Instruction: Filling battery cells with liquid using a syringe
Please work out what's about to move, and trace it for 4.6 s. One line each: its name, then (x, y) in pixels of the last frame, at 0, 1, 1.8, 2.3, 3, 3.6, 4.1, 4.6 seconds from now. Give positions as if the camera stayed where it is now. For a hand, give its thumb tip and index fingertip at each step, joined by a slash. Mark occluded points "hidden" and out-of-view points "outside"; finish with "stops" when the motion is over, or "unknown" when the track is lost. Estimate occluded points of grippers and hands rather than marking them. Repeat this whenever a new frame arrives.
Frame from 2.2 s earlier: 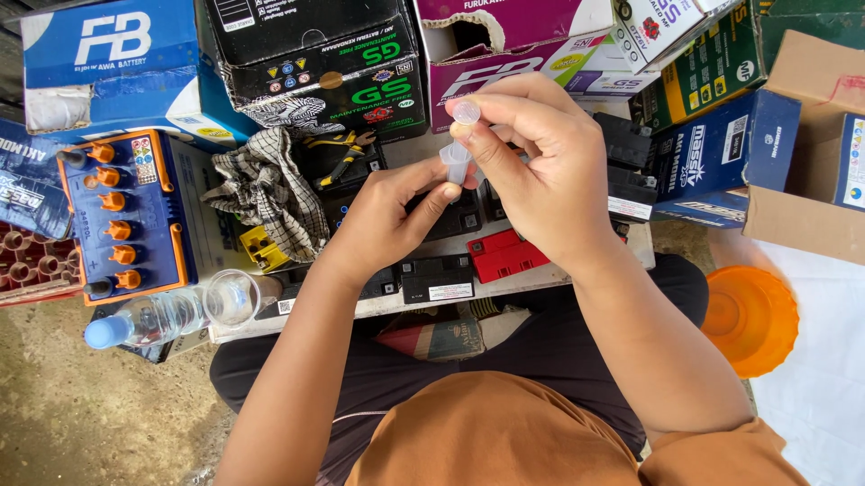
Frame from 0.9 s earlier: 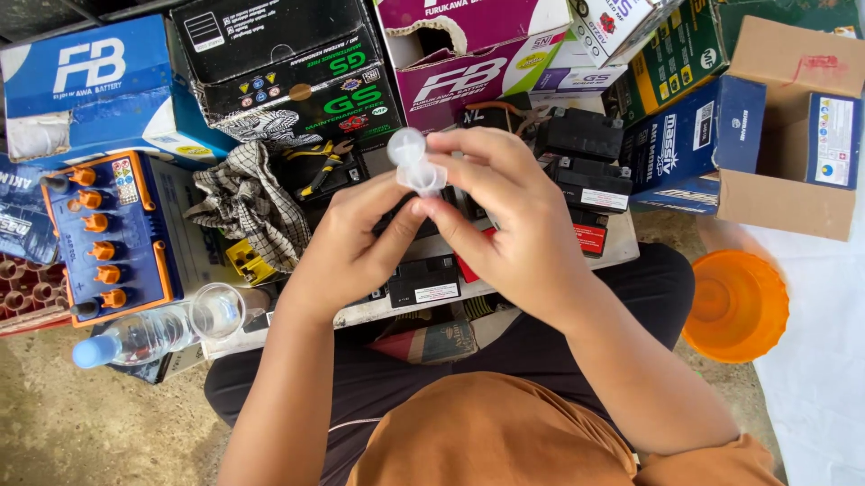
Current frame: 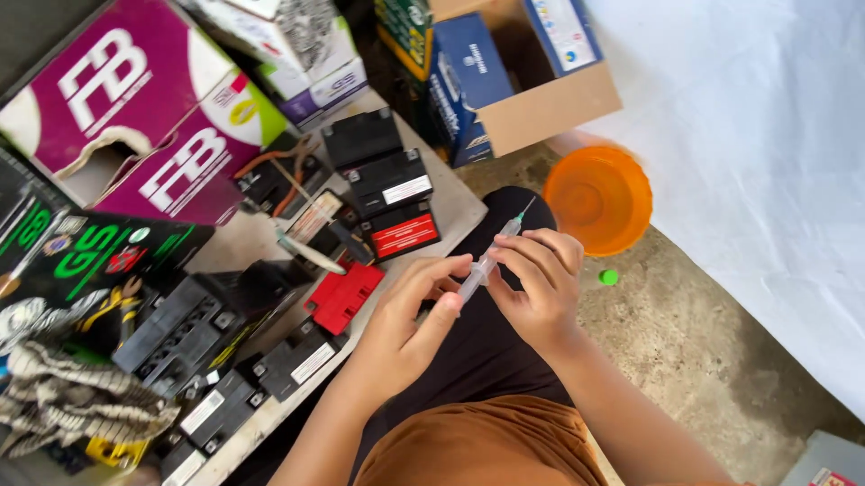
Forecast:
clear plastic syringe with needle: (487, 262) (565, 233) (572, 234) (579, 232) (580, 232) (578, 234) (573, 229) (479, 259)
left hand: (456, 304)/(467, 267) (547, 263)/(546, 245) (571, 265)/(563, 240) (572, 269)/(561, 236) (574, 273)/(564, 236) (573, 274)/(562, 237) (565, 286)/(559, 240) (459, 340)/(447, 286)
right hand: (486, 261)/(491, 253) (518, 284)/(552, 228) (540, 265)/(558, 228) (542, 251)/(561, 226) (548, 246)/(560, 227) (551, 245)/(555, 231) (538, 253)/(547, 231) (486, 283)/(483, 250)

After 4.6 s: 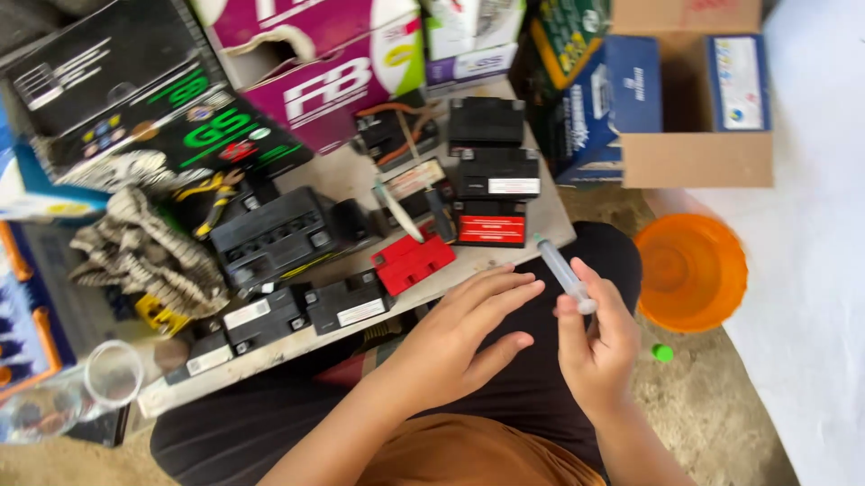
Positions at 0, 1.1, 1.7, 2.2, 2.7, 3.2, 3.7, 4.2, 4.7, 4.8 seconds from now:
clear plastic syringe with needle: (564, 274) (267, 152) (231, 166) (237, 171) (236, 180) (213, 189) (223, 187) (228, 183) (240, 161) (241, 164)
left hand: (526, 345)/(538, 288) (333, 266)/(239, 201) (333, 265)/(247, 201) (335, 264)/(251, 201) (335, 262)/(251, 199) (337, 259)/(253, 202) (337, 261)/(258, 205) stops
right hand: (561, 300)/(572, 266) (276, 103)/(244, 74) (227, 123)/(197, 101) (226, 131)/(202, 114) (210, 140)/(199, 144) (186, 165)/(180, 173) (190, 154)/(192, 170) (198, 147)/(205, 170) (238, 121)/(220, 135) (247, 118)/(225, 136)

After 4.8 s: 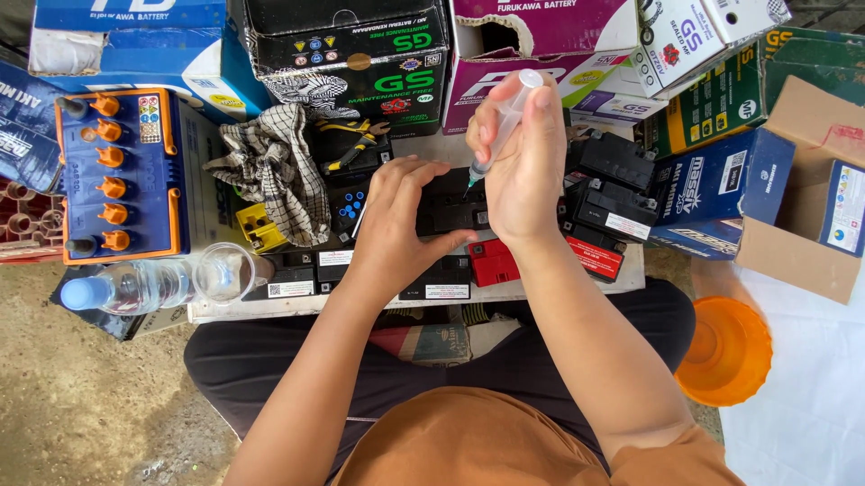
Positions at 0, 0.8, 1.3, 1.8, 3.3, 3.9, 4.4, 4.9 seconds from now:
clear plastic syringe with needle: (501, 128) (512, 143) (505, 149) (489, 153) (488, 145) (609, 312) (735, 398) (744, 405)
left hand: (474, 238)/(443, 166) (474, 238)/(445, 165) (475, 237)/(446, 166) (477, 239)/(446, 166) (480, 239)/(450, 169) (495, 269)/(485, 205) (708, 433)/(755, 392) (711, 440)/(757, 396)
right hand: (546, 95)/(496, 97) (552, 95)/(531, 84) (529, 133)/(512, 98) (506, 135)/(487, 102) (516, 108)/(478, 118) (600, 306)/(600, 289) (708, 378)/(735, 363) (725, 392)/(750, 380)

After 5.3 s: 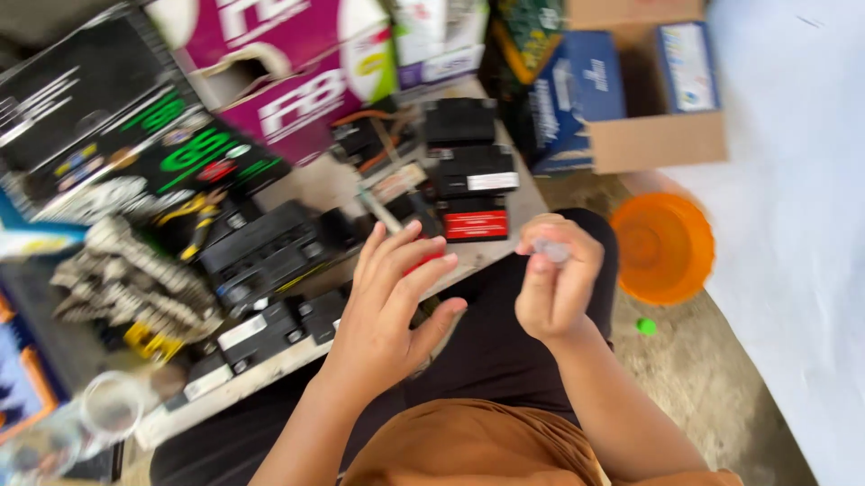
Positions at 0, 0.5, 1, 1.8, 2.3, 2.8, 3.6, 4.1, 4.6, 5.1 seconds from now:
clear plastic syringe with needle: (547, 248) (274, 190) (249, 169) (237, 186) (249, 190) (255, 196) (250, 183) (254, 181) (254, 175) (255, 171)
left hand: (462, 303)/(453, 256) (306, 271)/(228, 222) (310, 272)/(231, 218) (312, 272)/(231, 218) (309, 270)/(227, 218) (305, 268)/(224, 216) (246, 210)/(258, 173) (265, 209)/(273, 189) (268, 207)/(271, 182) (268, 206)/(274, 181)
right hand: (535, 254)/(549, 232) (293, 165)/(269, 147) (263, 130)/(236, 123) (225, 161)/(212, 142) (247, 170)/(227, 146) (255, 174)/(236, 152) (241, 169)/(229, 148) (244, 167)/(229, 145) (238, 156)/(227, 137) (240, 152)/(227, 133)

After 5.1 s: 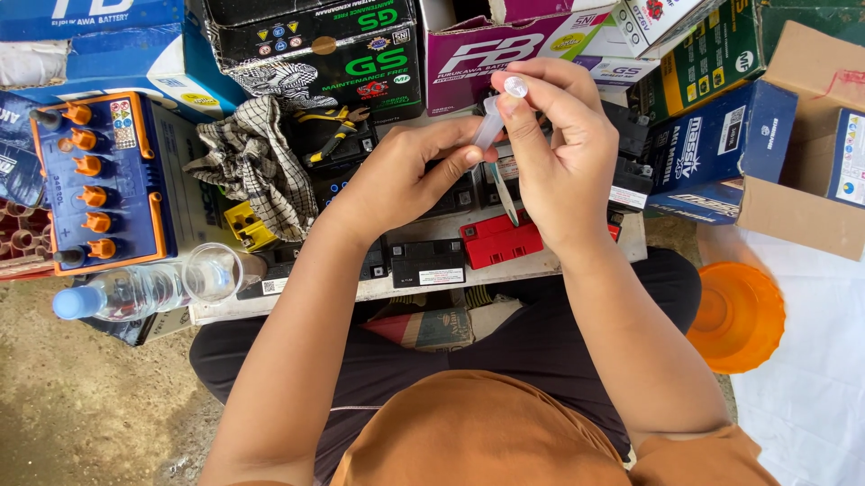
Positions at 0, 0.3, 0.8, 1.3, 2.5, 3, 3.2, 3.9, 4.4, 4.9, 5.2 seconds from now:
clear plastic syringe with needle: (492, 121) (494, 121) (495, 120) (495, 118) (501, 116) stops
right hand: (503, 99)/(497, 77) (506, 99)/(500, 77) (507, 98)/(506, 74) (509, 94)/(507, 72) (518, 87)/(514, 64) (522, 85)/(517, 61) (523, 83)/(519, 60) (527, 79)/(522, 56) (526, 79)/(523, 55) stops

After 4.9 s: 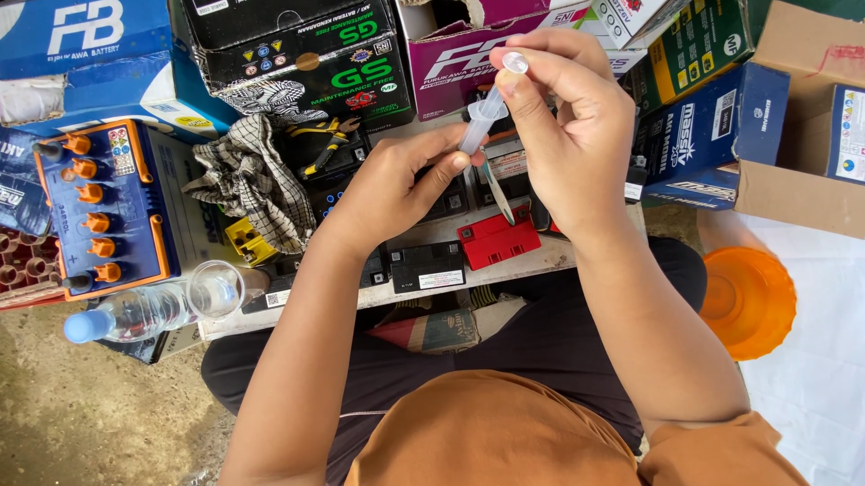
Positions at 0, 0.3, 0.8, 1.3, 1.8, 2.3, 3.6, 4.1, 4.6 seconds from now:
right hand: (500, 76)/(496, 54) (502, 75)/(498, 53) (505, 72)/(500, 48) (509, 69)/(504, 47) (511, 67)/(507, 46) (514, 69)/(512, 46) (519, 62)/(516, 39) (523, 59)/(522, 35) (530, 56)/(527, 34)

